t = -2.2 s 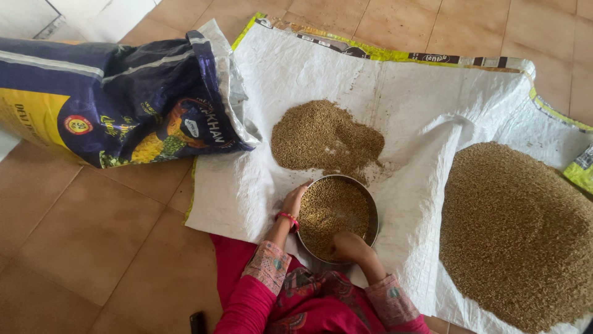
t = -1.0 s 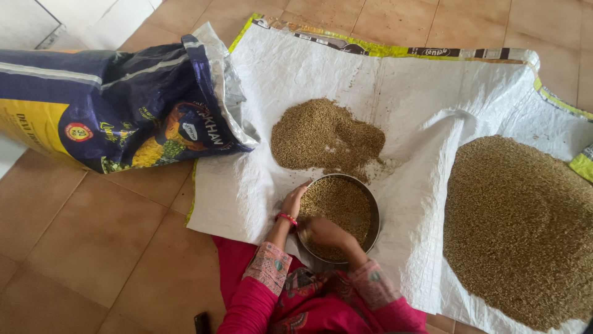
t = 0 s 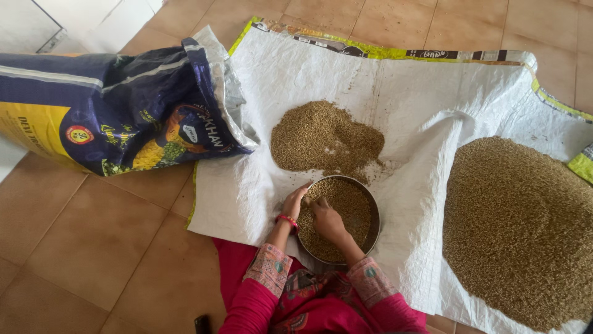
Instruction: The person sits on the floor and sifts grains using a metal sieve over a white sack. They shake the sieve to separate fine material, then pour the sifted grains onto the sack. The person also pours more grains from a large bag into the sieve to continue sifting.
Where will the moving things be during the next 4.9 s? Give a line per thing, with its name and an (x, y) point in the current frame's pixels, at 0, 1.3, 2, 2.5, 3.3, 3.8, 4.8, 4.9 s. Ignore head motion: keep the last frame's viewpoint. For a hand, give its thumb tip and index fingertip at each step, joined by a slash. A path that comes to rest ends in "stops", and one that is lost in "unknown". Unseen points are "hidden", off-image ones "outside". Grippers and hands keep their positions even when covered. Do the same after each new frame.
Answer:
right hand: (319, 217)/(311, 203) (341, 216)/(336, 199) (356, 215)/(357, 203) (349, 214)/(349, 201) (329, 211)/(324, 192) (313, 235)/(300, 228) (331, 208)/(331, 191) (320, 214)/(310, 203)

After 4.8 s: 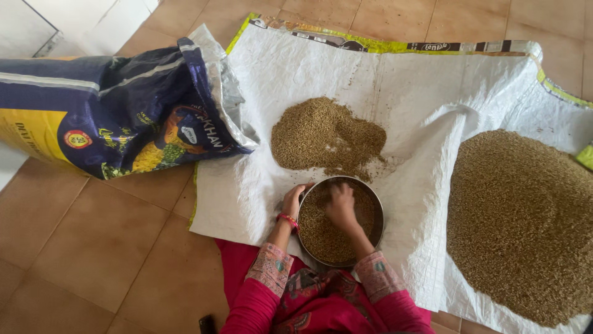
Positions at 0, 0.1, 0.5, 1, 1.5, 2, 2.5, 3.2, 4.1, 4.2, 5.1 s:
right hand: (334, 206)/(334, 188) (323, 211)/(313, 200) (328, 209)/(314, 198) (361, 227)/(362, 207) (316, 244)/(324, 232) (338, 197)/(330, 190) (314, 243)/(304, 233) (340, 256)/(328, 255) (335, 241)/(328, 227) (319, 248)/(312, 242) (357, 204)/(363, 189)

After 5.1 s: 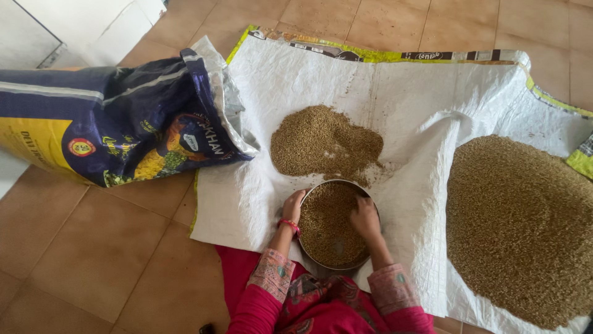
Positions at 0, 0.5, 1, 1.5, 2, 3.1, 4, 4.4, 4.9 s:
round metal sieve: (338, 225) (334, 223) (322, 196) (328, 197) (355, 202) (354, 194) (327, 188) (336, 191) (347, 203)
left hand: (301, 192)/(308, 190) (310, 202)/(307, 189) (284, 189)/(282, 176) (279, 188)/(294, 180) (291, 195)/(300, 190) (293, 188)/(301, 176) (279, 185)/(290, 175) (283, 186)/(293, 177) (308, 208)/(308, 203)
right hand: (353, 210)/(358, 195) (349, 213)/(345, 198) (371, 201)/(367, 192) (398, 205)/(372, 193) (416, 208)/(384, 199) (411, 201)/(390, 195) (405, 199)/(371, 189) (407, 201)/(377, 191) (389, 210)/(382, 191)

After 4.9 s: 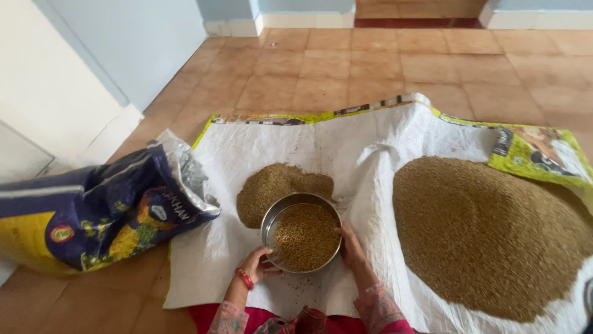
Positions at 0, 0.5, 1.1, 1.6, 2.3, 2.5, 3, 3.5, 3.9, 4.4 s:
round metal sieve: (302, 233) (360, 168) (457, 143) (531, 153) (515, 158) (531, 154) (416, 163) (294, 209) (320, 208) (349, 190)
white woven sack sheet with yellow-green edge: (354, 202) (354, 202) (354, 202) (354, 202) (354, 202) (354, 202) (354, 202) (354, 202) (354, 202) (348, 215)
left hand: (269, 246)/(272, 243) (335, 186)/(327, 180) (449, 175)/(423, 154) (486, 187)/(482, 149) (468, 181)/(482, 151) (471, 178)/(487, 149) (395, 181)/(375, 162) (274, 230)/(273, 232) (289, 296)/(289, 271) (306, 316)/(298, 311)
right hand: (336, 229)/(330, 215) (358, 241)/(376, 225) (357, 245)/(383, 228) (356, 243)/(376, 224) (361, 241)/(383, 220) (362, 238)/(383, 220) (365, 235)/(385, 217) (349, 224)/(354, 214) (349, 222)/(337, 225) (371, 218)/(361, 213)

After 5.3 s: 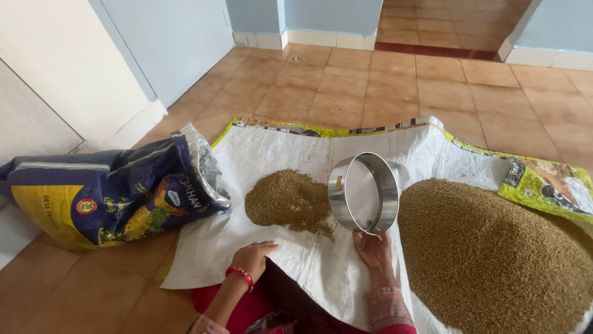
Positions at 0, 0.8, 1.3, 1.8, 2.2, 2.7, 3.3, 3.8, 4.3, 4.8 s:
round metal sieve: (364, 193) (356, 194) (326, 198) (298, 236) (292, 256) stops
large blue and yellow grain bag: (116, 194) (116, 194) (85, 183) (88, 174) (49, 195) outside (29, 189) (129, 185) (155, 197) (140, 189)
white woven sack sheet with yellow-green edge: (347, 223) (340, 222) (329, 214) stops
left hand: (262, 256)/(279, 247) (271, 319)/(273, 305) (224, 179)/(177, 182) (181, 207)/(173, 202) (140, 242)/(140, 237) (159, 253)/(157, 247) (120, 246)/(135, 231) (88, 232)/(98, 212) (82, 235)/(96, 214) (67, 230)/(81, 209)
right hand: (376, 225)/(365, 221) (373, 223)/(362, 217) (347, 223)/(344, 216) (327, 237)/(329, 225) (281, 218)/(286, 206) (175, 170)/(170, 173) (274, 169)/(266, 167) (329, 189)/(323, 181) (329, 197)/(323, 187) (319, 192)/(314, 184)

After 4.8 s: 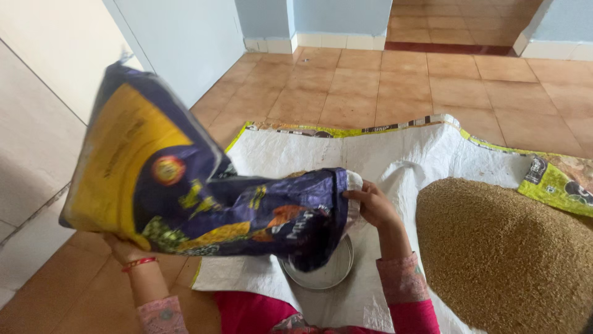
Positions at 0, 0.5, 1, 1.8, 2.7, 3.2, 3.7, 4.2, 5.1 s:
round metal sieve: (320, 267) (320, 267) (320, 267) (320, 267) (320, 267) (320, 267) (315, 244) (313, 243) (320, 246)
large blue and yellow grain bag: (195, 190) (189, 187) (189, 195) (204, 222) (206, 219) (212, 224) (184, 210) (179, 200) (176, 196)
left hand: (99, 232)/(112, 212) (94, 234)/(108, 215) (101, 243)/(115, 228) (181, 272)/(197, 260) (193, 257)/(189, 272) (187, 253)/(188, 263) (170, 243)/(172, 250) (280, 251)/(278, 238) (236, 227)/(237, 231)
right hand: (345, 193)/(339, 185) (332, 184)/(327, 177) (326, 182)/(322, 171) (302, 199)/(296, 193) (297, 239)/(290, 234) (295, 252)/(285, 244) (338, 241)/(336, 236) (339, 235)/(337, 231) (341, 234)/(340, 231)

